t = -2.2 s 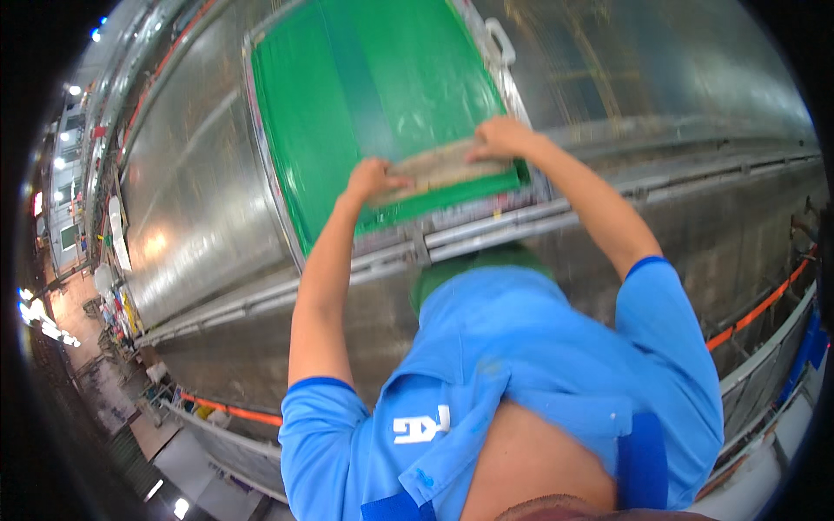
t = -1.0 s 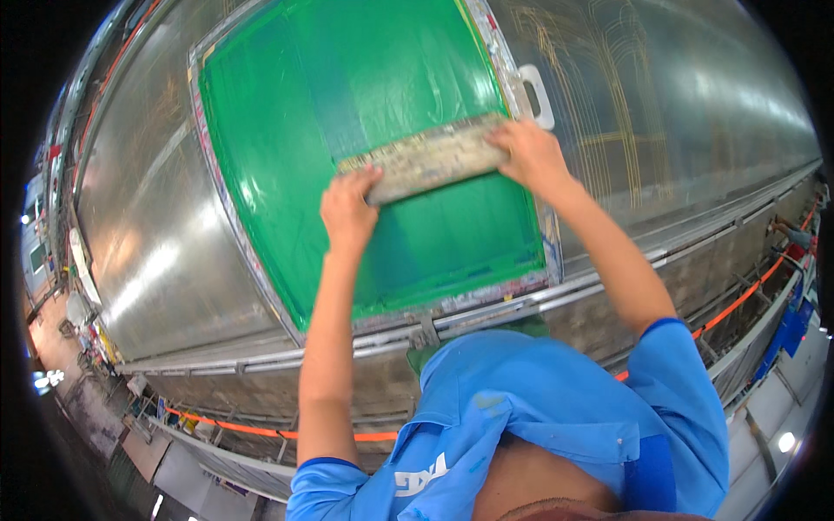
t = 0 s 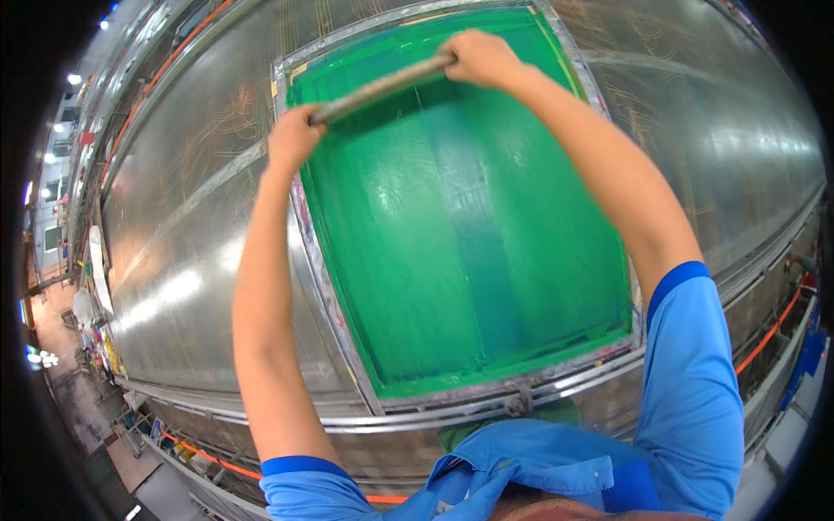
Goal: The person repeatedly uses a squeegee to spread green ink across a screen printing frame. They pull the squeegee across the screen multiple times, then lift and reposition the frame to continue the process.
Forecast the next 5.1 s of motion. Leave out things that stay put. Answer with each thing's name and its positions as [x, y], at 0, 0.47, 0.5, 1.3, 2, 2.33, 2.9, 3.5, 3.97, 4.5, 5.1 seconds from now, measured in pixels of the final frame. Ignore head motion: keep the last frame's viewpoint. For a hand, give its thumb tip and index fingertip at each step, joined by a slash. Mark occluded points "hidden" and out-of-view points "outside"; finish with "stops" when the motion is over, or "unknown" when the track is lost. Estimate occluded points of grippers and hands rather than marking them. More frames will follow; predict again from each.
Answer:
wooden squeegee: [383, 89] [373, 78] [376, 87] [454, 368] [369, 43] [386, 150] [461, 374] [469, 233] [471, 34] [556, 319] [565, 345]
left hand: [324, 125]/[321, 104] [317, 117]/[323, 93] [319, 128]/[326, 103] [397, 391]/[403, 369] [310, 73]/[312, 57] [327, 178]/[334, 150] [405, 397]/[416, 378] [414, 252]/[387, 242] [415, 53]/[420, 36] [491, 349]/[513, 325] [513, 376]/[524, 358]
right hand: [452, 70]/[445, 60] [438, 64]/[425, 51] [443, 74]/[427, 60] [518, 359]/[508, 341] [424, 24]/[421, 13] [463, 129]/[456, 114] [521, 368]/[516, 362] [527, 216]/[525, 193] [535, 34]/[530, 24] [616, 323]/[607, 306] [600, 135]/[594, 138]

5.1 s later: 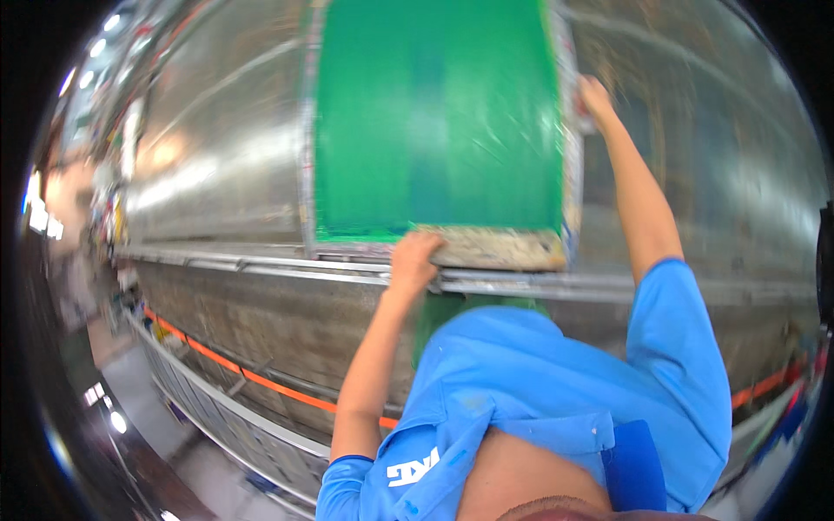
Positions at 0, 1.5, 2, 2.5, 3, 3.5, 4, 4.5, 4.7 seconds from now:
wooden squeegee: [487, 247] [495, 247] [495, 241] [494, 238] [346, 232] [292, 256] [281, 254] [278, 239] [277, 232]
green screen printing frame: [437, 117] [445, 120] [447, 112] [437, 109] [309, 134] [248, 134] [251, 130] [249, 170] [249, 170]
left hand: [428, 260]/[442, 243] [448, 255]/[459, 241] [449, 254]/[461, 239] [442, 251]/[453, 234] [293, 246]/[298, 230] [246, 271]/[248, 254] [242, 263]/[244, 251] [239, 251]/[242, 240] [237, 247]/[241, 235]
right hand: [574, 79]/[574, 85] [601, 77]/[597, 77] [601, 73]/[599, 73] [595, 51]/[593, 49] [419, 66]/[421, 65] [328, 92]/[331, 88] [318, 107]/[331, 92] [213, 348]/[205, 340] [265, 462]/[257, 453]

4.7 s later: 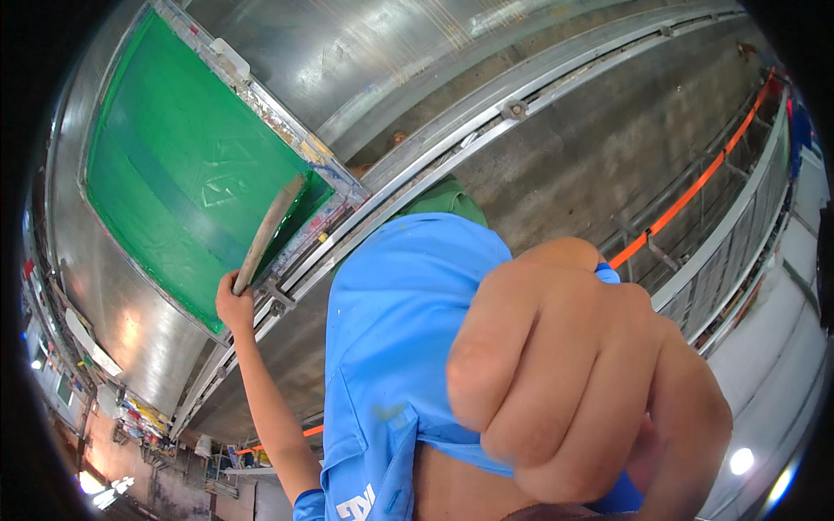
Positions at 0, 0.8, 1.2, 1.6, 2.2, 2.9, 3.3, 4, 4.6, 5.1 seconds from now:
wooden squeegee: [270, 234] [278, 228] [294, 228] [304, 233] [312, 234] [278, 228] [262, 206] [218, 272] [184, 223] [97, 133]
green screen printing frame: [195, 169] [195, 169] [185, 176] [179, 167] [196, 144] [218, 159] stops
left hand: [245, 289]/[237, 273] [252, 282]/[244, 266] [276, 279]/[260, 269] [282, 286]/[267, 267] [284, 292]/[267, 268] [266, 263]/[251, 260] [252, 235]/[232, 243] [215, 290]/[202, 287] [171, 251]/[165, 249] [95, 166]/[88, 163]
right hand: [670, 406]/[657, 411] [242, 112]/[242, 83] [224, 39]/[237, 26] [229, 31]/[230, 31] [241, 33]/[243, 26] [307, 200]/[301, 178] [294, 182]/[298, 151] [235, 258]/[233, 237] [189, 199]/[188, 173] [108, 95]/[105, 91]

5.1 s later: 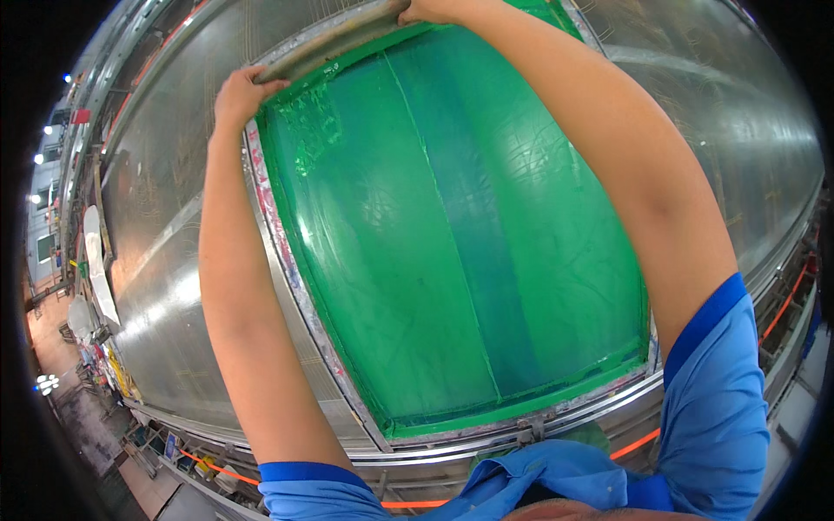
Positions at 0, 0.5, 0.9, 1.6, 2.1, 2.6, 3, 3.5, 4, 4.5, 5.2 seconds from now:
wooden squeegee: [332, 46] [392, 216] [464, 396] [445, 373] [465, 88] [460, 8] [542, 255] [558, 379] [572, 364] [590, 376] [518, 384]
green screen printing frame: [456, 221] [456, 221] [456, 221] [456, 221] [456, 221] [456, 221] [456, 221] [456, 221] [440, 175] [466, 191] [400, 210]
left hand: [285, 86]/[269, 71] [323, 261]/[329, 228] [404, 423]/[413, 404] [409, 386]/[373, 374] [388, 130]/[370, 104] [383, 36]/[383, 17] [455, 295]/[474, 267] [494, 417]/[511, 396] [510, 390]/[526, 369] [533, 399]/[546, 380] [451, 409]/[458, 390]
right hand: [406, 18]/[400, 7] [479, 198]/[464, 179] [536, 387]/[520, 379] [502, 373]/[503, 338] [548, 79]/[542, 57] [537, 6]/outside [620, 251]/[609, 230] [636, 324]/[629, 301] [605, 99]/[599, 94] [623, 107]/[617, 102] [570, 70]/[559, 63]

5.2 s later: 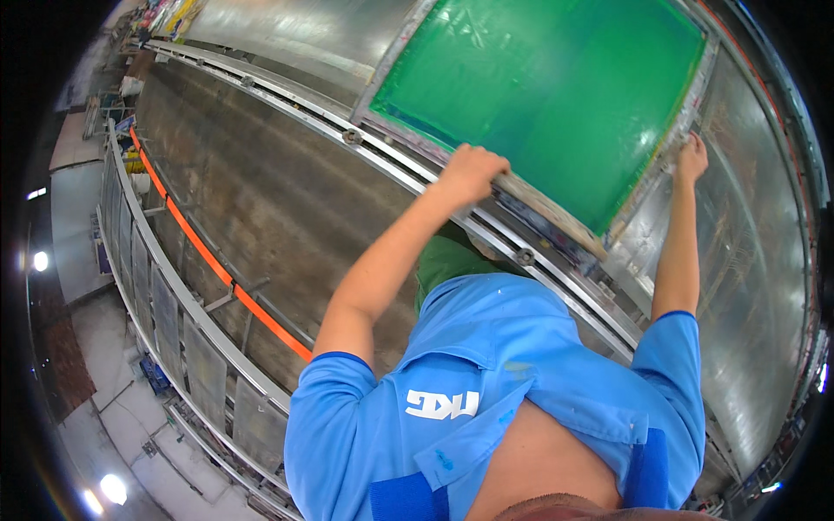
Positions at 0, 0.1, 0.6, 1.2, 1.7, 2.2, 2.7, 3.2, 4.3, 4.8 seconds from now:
wooden squeegee: [541, 208] [508, 185] [512, 231] [523, 216] [545, 162] [642, 38] [573, 126] [504, 217] outside [463, 83]
green screen printing frame: [547, 91] [524, 83] [517, 125] [521, 101] stops
left hand: [483, 181]/[502, 174] [453, 162]/[472, 152] [467, 206]/[476, 198] [490, 201]/[481, 173] [521, 135]/[512, 118] [604, 12]/[611, 5] [525, 100]/[547, 97] [457, 194]/[472, 182] outside [406, 71]/[430, 62]
right hand: [689, 137]/[687, 131] [673, 122]/[671, 116] [664, 171]/[664, 166] [573, 214]/[577, 212] [578, 173]/[598, 180] [668, 68]/[670, 64] [603, 171]/[606, 154] [532, 257]/[543, 244] [601, 6]/outside [507, 128]/[508, 108]

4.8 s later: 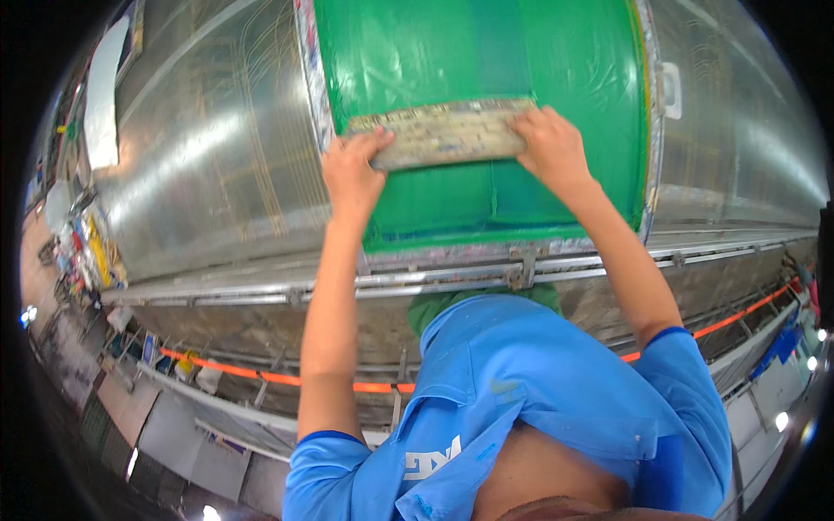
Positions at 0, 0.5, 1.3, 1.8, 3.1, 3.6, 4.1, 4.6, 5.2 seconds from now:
wooden squeegee: [446, 134] [455, 229] [477, 223] [462, 222] [301, 254] [297, 241] [258, 233] [262, 174] outside
green screen printing frame: [485, 91] [485, 91] [501, 43] [488, 31] [330, 84] stops
left hand: [373, 166]/[388, 138] [388, 249]/[403, 230] [404, 232]/[413, 217] [390, 241]/[402, 224] [255, 280]/[260, 261] [252, 267]/[256, 251] [249, 246]/[229, 245] [234, 185]/[221, 174] [197, 21]/[200, 8]
right hand: [528, 150]/[515, 128] [618, 102]/[618, 90] [662, 39]/[659, 37] [680, 37]/[671, 32] [526, 12]/[522, 7] [513, 14]/[513, 2] [286, 241]/[303, 210] [285, 163]/[300, 126] outside

